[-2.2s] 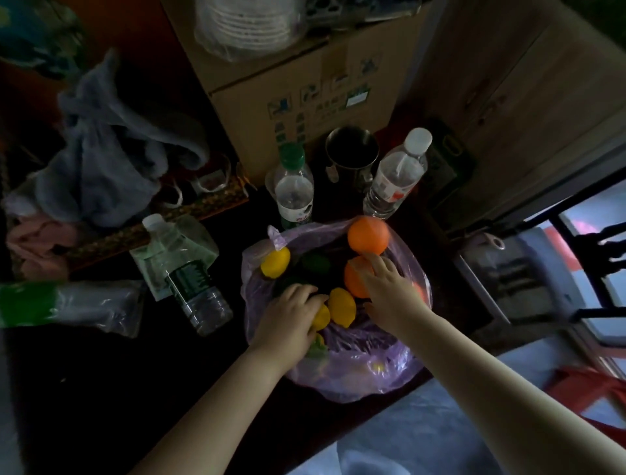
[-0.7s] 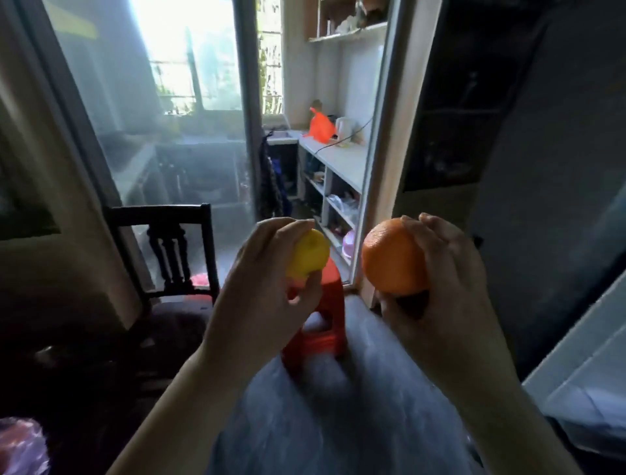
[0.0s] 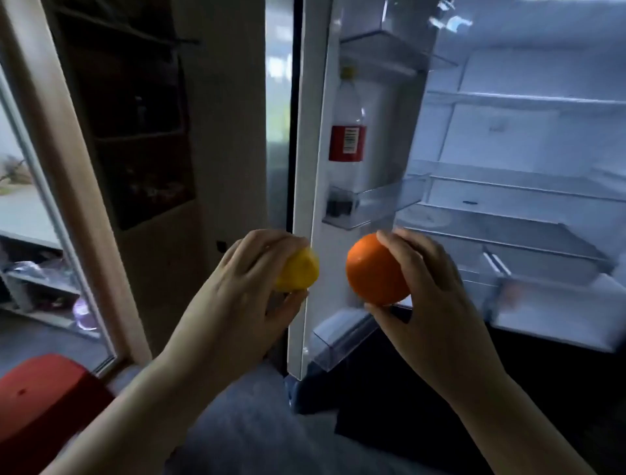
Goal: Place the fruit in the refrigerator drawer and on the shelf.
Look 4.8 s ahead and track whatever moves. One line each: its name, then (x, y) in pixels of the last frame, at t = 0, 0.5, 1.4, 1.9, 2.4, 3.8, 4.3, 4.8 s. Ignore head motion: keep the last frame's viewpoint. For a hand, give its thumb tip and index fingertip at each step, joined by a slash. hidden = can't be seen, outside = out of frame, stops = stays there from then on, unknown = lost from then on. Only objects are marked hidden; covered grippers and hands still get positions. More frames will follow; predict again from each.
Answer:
small yellow lemon: (296, 268) (546, 249) (532, 219) (538, 222) (537, 230) (596, 220) hidden hidden
orange: (379, 268) (596, 259) (569, 249) (551, 277) (532, 298) (608, 260) hidden hidden
left hand: (304, 295)/(302, 242) (527, 271)/(523, 233) (520, 235)/(522, 219) (527, 234)/(526, 220) (530, 238)/(534, 227) (526, 248)/(500, 238) (506, 424)/(447, 405) unknown
right hand: (365, 307)/(384, 237) (582, 288)/(618, 232) (565, 258)/(577, 227) (551, 275)/(549, 258) (537, 291)/(534, 286) (529, 239)/(520, 225) (490, 380)/(455, 334) unknown

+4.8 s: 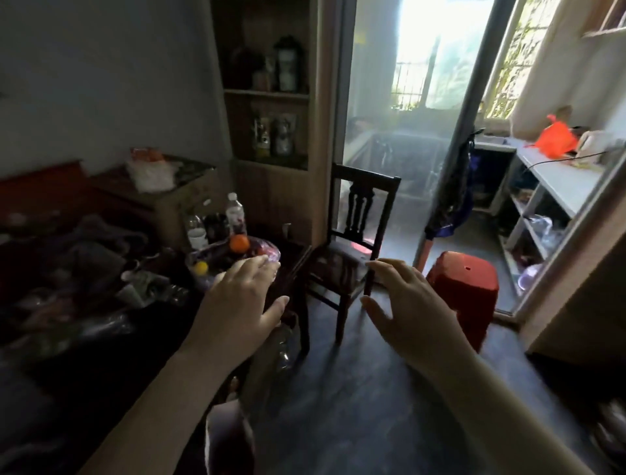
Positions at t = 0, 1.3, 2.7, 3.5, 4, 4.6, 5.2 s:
dark green lime: hidden (225, 233) (248, 229) outside outside hidden hidden
plump yellow lemon: hidden (239, 238) (269, 226) outside outside hidden hidden
left hand: (285, 301)/(275, 267) (224, 240)/(216, 230) (249, 234)/(248, 219) outside outside unknown
right hand: (361, 296)/(366, 258) (252, 236)/(246, 226) (268, 235)/(265, 220) outside outside unknown

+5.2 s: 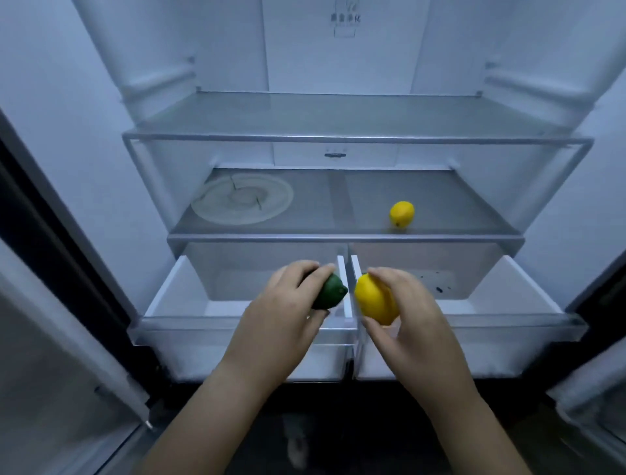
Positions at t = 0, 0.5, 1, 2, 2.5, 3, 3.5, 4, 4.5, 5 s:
dark green lime: (329, 291) (303, 270) (297, 294) (291, 316) (296, 284) hidden hidden hidden hidden hidden
plump yellow lemon: (377, 298) (362, 210) (353, 210) (357, 208) stops
left hand: (323, 312)/(333, 267) (306, 276)/(306, 255) (298, 299)/(292, 292) (296, 324)/(294, 305) (255, 245)/(234, 222) outside unknown
right hand: (364, 320)/(367, 272) (356, 220)/(357, 193) (347, 212)/(345, 190) (355, 218)/(353, 195) (296, 217)/(285, 190) outside unknown

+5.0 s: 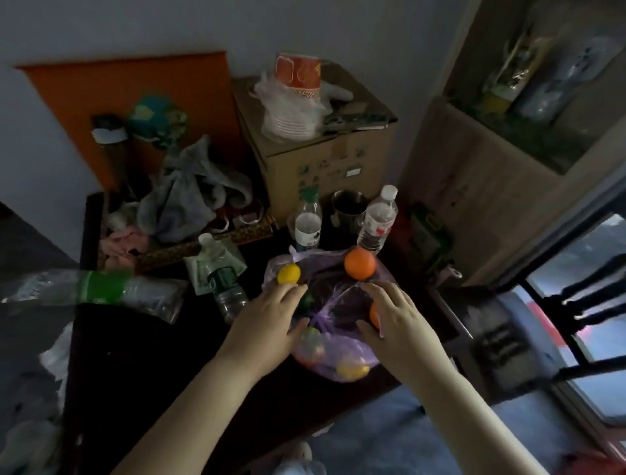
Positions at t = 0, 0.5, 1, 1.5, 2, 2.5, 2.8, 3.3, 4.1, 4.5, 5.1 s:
dark green lime: (307, 302) (307, 302) (307, 295) (313, 305) (331, 277) (565, 449) hidden hidden hidden hidden hidden
orange: (360, 262) (360, 262) (364, 263) (362, 275) (395, 262) outside hidden hidden hidden hidden hidden
left hand: (312, 316)/(307, 282) (311, 303)/(311, 279) (307, 303)/(302, 280) (311, 311)/(308, 288) (334, 293)/(334, 258) outside unknown
right hand: (358, 323)/(362, 282) (353, 285)/(349, 258) (367, 274)/(363, 244) (361, 289)/(357, 255) (380, 277)/(407, 235) unknown

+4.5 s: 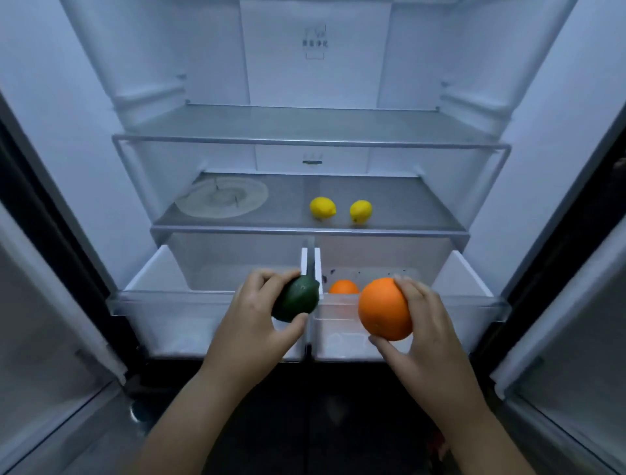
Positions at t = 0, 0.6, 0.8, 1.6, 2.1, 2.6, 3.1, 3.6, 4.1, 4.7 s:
dark green lime: (295, 298) (281, 254) (276, 268) (280, 317) (279, 310) (266, 340) (266, 340) hidden hidden hidden
orange: (386, 309) (355, 268) (349, 277) (341, 315) (340, 310) (340, 292) hidden hidden hidden hidden
left hand: (306, 316)/(305, 273) (285, 268)/(287, 242) (278, 281)/(288, 259) (276, 323)/(295, 312) (277, 310)/(293, 300) (273, 250)/(260, 234) (198, 352)/(146, 314) unknown
right hand: (370, 340)/(392, 280) (348, 283)/(352, 248) (349, 289)/(338, 258) (338, 309)/(328, 302) (336, 310)/(322, 290) (319, 263)/(313, 239) (247, 334)/(226, 278) unknown

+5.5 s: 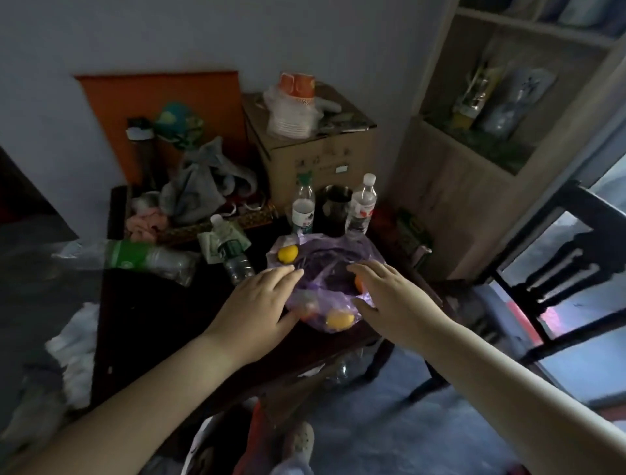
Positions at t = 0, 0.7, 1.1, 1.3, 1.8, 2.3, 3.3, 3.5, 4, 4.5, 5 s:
red and green tomato: (306, 309) (306, 309) (308, 298) (308, 304) (309, 310) (313, 277) (426, 298) (427, 328) (380, 430) hidden hidden
orange: (361, 283) (361, 283) (361, 276) (364, 277) (360, 277) (345, 267) (486, 326) (496, 378) outside hidden hidden
left hand: (307, 305)/(301, 272) (312, 271)/(316, 261) (315, 294)/(312, 278) (316, 303)/(309, 278) (318, 310)/(310, 288) (323, 286)/(314, 262) (445, 318)/(438, 266) (444, 360)/(433, 291) outside/(409, 366) unknown
right hand: (351, 295)/(347, 258) (351, 278)/(335, 251) (357, 275)/(352, 256) (358, 282)/(360, 260) (354, 288)/(359, 259) (333, 276)/(348, 247) (450, 335)/(509, 296) (449, 376)/(532, 351) outside unknown

